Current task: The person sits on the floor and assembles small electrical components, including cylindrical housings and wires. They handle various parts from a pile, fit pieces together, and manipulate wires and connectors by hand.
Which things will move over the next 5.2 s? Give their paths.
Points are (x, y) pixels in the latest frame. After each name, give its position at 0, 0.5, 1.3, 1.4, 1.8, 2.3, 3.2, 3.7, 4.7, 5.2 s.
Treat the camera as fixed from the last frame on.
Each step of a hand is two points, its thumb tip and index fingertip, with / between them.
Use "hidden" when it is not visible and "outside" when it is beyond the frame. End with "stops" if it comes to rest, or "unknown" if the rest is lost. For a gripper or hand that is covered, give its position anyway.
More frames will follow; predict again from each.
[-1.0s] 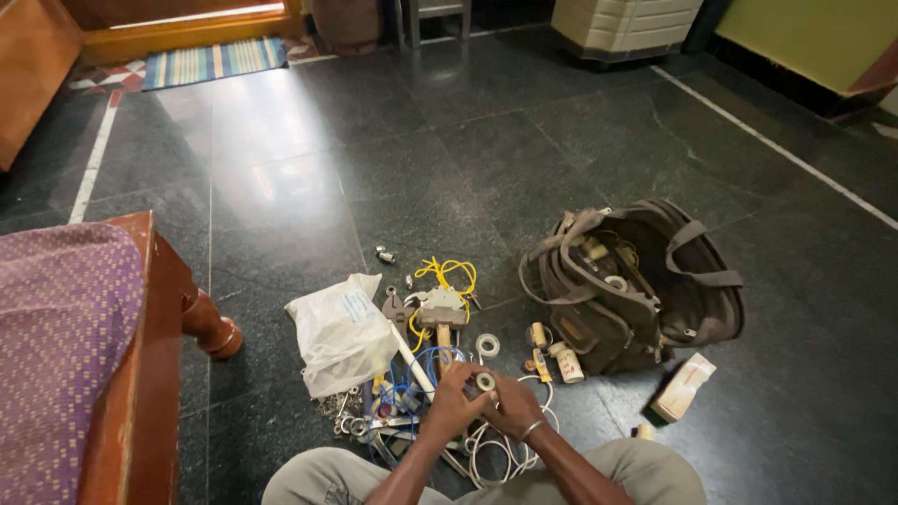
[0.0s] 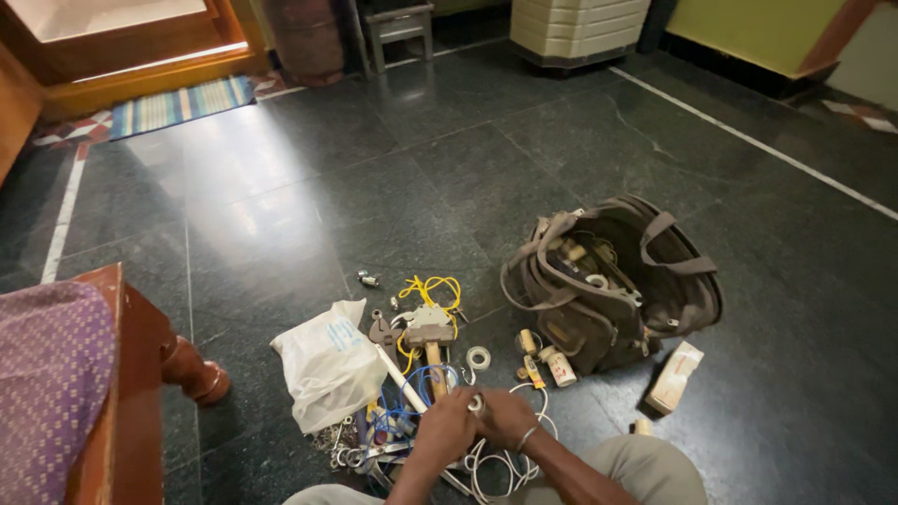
left hand: (470, 415)/(474, 391) (472, 410)/(474, 390) (467, 415)/(473, 407) (466, 416)/(471, 410) (474, 419)/(471, 406) (475, 420)/(467, 412) (477, 426)/(475, 419) (478, 421)/(476, 412) (476, 418)/(474, 399) (475, 419)/(473, 407)
right hand: (469, 425)/(471, 396) (470, 416)/(469, 395) (471, 422)/(478, 407) (469, 424)/(479, 410) (471, 425)/(475, 406) (472, 426)/(478, 407) (470, 428)/(474, 414) (473, 424)/(477, 407) (478, 412)/(473, 389) (478, 414)/(474, 390)

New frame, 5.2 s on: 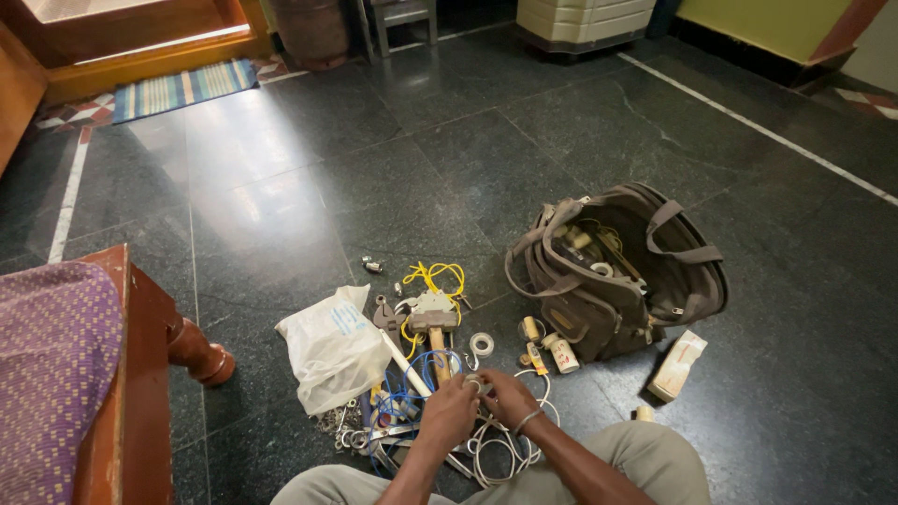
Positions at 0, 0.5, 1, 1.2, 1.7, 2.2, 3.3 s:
small cylindrical housing with ring-shaped top: (476, 384) (473, 389) (476, 382) (483, 364) (496, 364) stops
left hand: (476, 402)/(474, 391) (472, 398)/(465, 375) (470, 391)/(467, 368) (471, 394)/(464, 366) (470, 389)/(461, 363) (468, 390)/(455, 364) (467, 386)/(458, 379)
right hand: (479, 398)/(475, 374) (478, 401)/(474, 381) (473, 390)/(472, 373) (485, 373)/(487, 357) (492, 369)/(498, 353) (489, 382)/(503, 354) (496, 366)/(511, 342)

